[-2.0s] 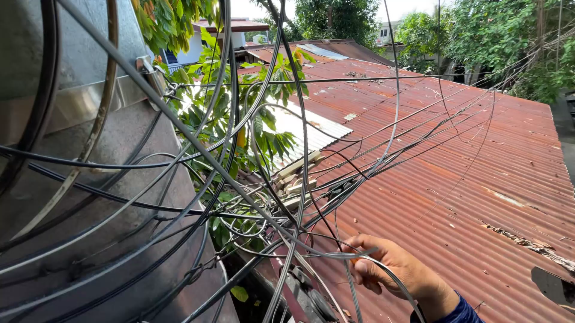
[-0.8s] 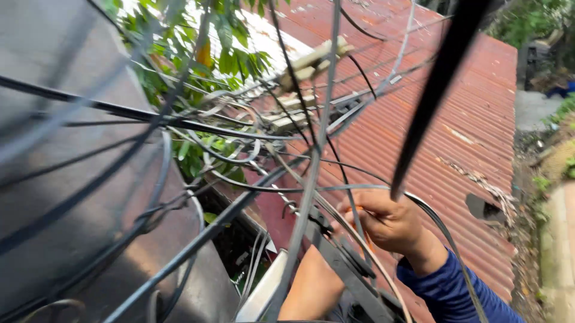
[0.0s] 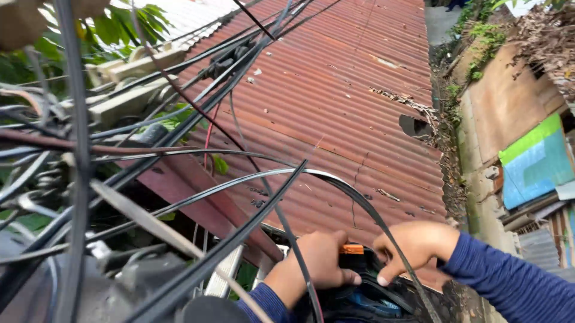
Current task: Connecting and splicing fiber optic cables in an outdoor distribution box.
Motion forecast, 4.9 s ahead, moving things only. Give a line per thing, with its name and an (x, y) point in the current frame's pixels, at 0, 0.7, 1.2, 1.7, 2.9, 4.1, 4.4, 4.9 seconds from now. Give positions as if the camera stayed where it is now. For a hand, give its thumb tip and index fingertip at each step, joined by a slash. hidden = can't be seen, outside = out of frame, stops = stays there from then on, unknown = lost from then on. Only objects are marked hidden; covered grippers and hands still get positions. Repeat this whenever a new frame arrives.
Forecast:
orange plastic fiber length guide: (352, 249) (359, 240) (357, 241) (356, 237) (386, 268) (360, 244) (361, 246) (354, 246)
small clear plastic packet: hidden (390, 295) (391, 280) (392, 265) hidden hidden (392, 280) (410, 254)
left hand: (352, 271)/(340, 244) (347, 239)/(343, 241) (343, 239)/(343, 239) (346, 248)/(346, 238) (389, 284)/(379, 271) (351, 254)/(352, 243) (353, 255)/(353, 243) (355, 263)/(350, 247)
right hand: (380, 273)/(389, 256) outside/(387, 320) (398, 292)/(395, 286) (393, 254)/(386, 256) (395, 276)/(388, 274) (389, 293)/(387, 286) (391, 281)/(395, 252) (405, 258)/(405, 257)

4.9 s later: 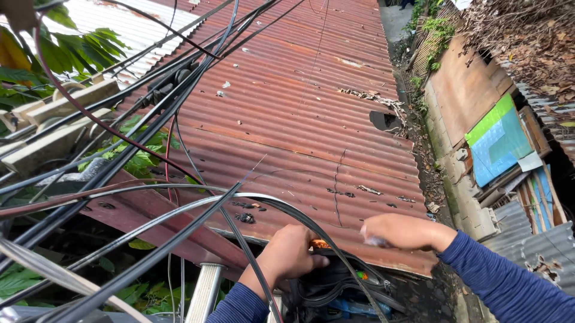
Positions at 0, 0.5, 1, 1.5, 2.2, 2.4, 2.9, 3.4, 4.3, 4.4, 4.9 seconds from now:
orange plastic fiber length guide: (319, 244) (284, 206) (262, 197) (273, 199) (251, 189) (257, 194) (253, 195) (255, 194) (241, 188) stops
small clear plastic packet: (376, 241) (302, 213) (300, 211) (290, 213) (279, 208) (285, 201) (275, 197) (279, 195) (277, 198) (278, 196) (272, 185)
green fiber optic connector: hidden hidden (298, 204) (290, 218) (278, 207) (288, 203) (278, 208) (280, 202) (279, 205) (281, 203) (294, 183)
left hand: (322, 260)/(316, 246) (308, 203)/(302, 196) (287, 192)/(289, 195) (289, 194)/(286, 209) (267, 181)/(271, 188) (277, 185)/(279, 183) (270, 186)/(278, 189) (273, 185)/(277, 187) (249, 187)/(274, 189) (248, 187)/(275, 190) (246, 184)/(277, 179)
right hand: (371, 247)/(372, 245) (303, 205)/(305, 201) (297, 212)/(296, 207) (294, 203)/(297, 205) (287, 201)/(288, 198) (294, 184)/(297, 183) (289, 193)/(291, 191) (297, 206)/(299, 211) (284, 205)/(281, 195) (291, 204)/(287, 198) (309, 181)/(303, 178)

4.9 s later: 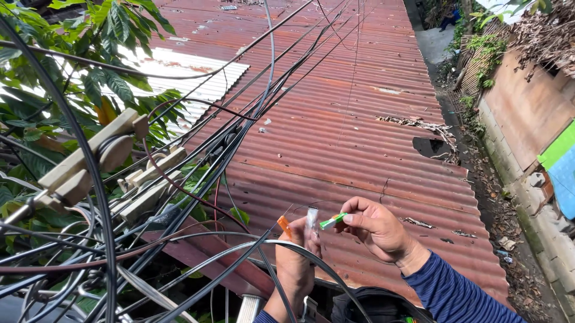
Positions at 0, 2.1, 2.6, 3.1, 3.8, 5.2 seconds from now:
orange plastic fiber length guide: (285, 226) hidden hidden (263, 225) (269, 243) (282, 241)
small clear plastic packet: (312, 223) hidden hidden (291, 225) (294, 236) (317, 231)

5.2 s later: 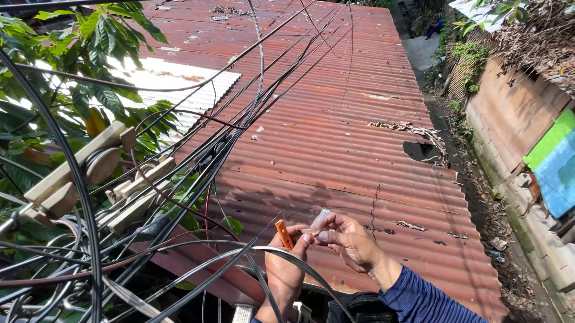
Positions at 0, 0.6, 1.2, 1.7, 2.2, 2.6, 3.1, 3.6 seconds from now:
small clear plastic packet: (318, 223) (318, 222) (317, 225) (316, 230) (312, 233) (309, 235) (311, 239) hidden
right hand: (324, 230)/(318, 227) (325, 225)/(321, 222) (326, 234)/(316, 231) (323, 236)/(316, 232) (326, 231)/(316, 228) (323, 233)/(314, 229) (320, 235)/(315, 229) (314, 240)/(312, 233)

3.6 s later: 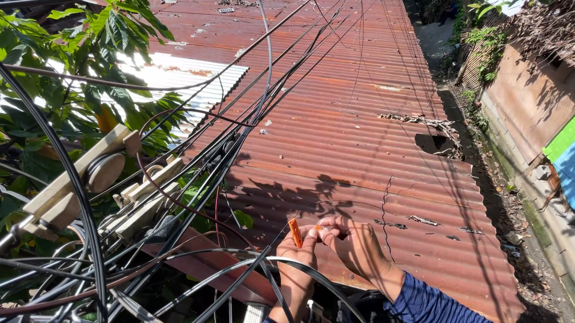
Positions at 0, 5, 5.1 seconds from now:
black fiber drop cable with cut end: hidden (247, 159) (267, 140)
right hand: (323, 235)/(321, 227) (295, 175)/(245, 175) (296, 144)/(252, 142)

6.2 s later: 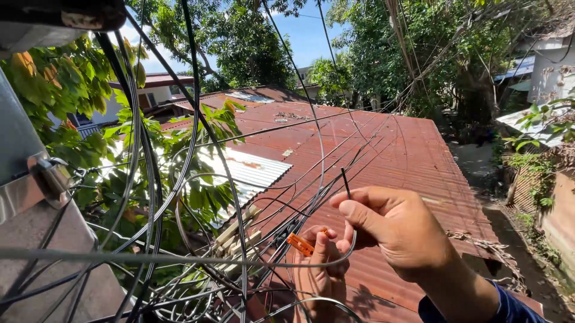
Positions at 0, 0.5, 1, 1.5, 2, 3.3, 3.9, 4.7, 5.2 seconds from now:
orange plastic fiber length guide: (300, 245) (300, 222) (307, 233) (314, 246) (307, 206) (293, 188) (283, 187) (281, 196) (282, 198)
small orange connector screw cap: (325, 232) (326, 209) (340, 210) (347, 215) (340, 184) (328, 167) (320, 168) (313, 170) (312, 171)
black fiber drop cable with cut end: (350, 202) (340, 208) (353, 196) (361, 198) (386, 148) (352, 181) (539, 72) (326, 173) (322, 174)
left hand: (324, 238)/(333, 236) (317, 211)/(328, 207) (331, 220)/(334, 206) (344, 220)/(341, 210) (330, 187)/(335, 183) (321, 172)/(329, 166) (307, 169)/(318, 171) (304, 175)/(312, 168) (311, 180)/(310, 169)
right hand: (353, 199)/(336, 201) (332, 210)/(321, 205) (346, 197)/(342, 211) (354, 201)/(353, 220) (382, 159)/(366, 150) (353, 192)/(352, 187) (552, 79)/(533, 83) (350, 193)/(335, 174) (345, 189)/(329, 172)

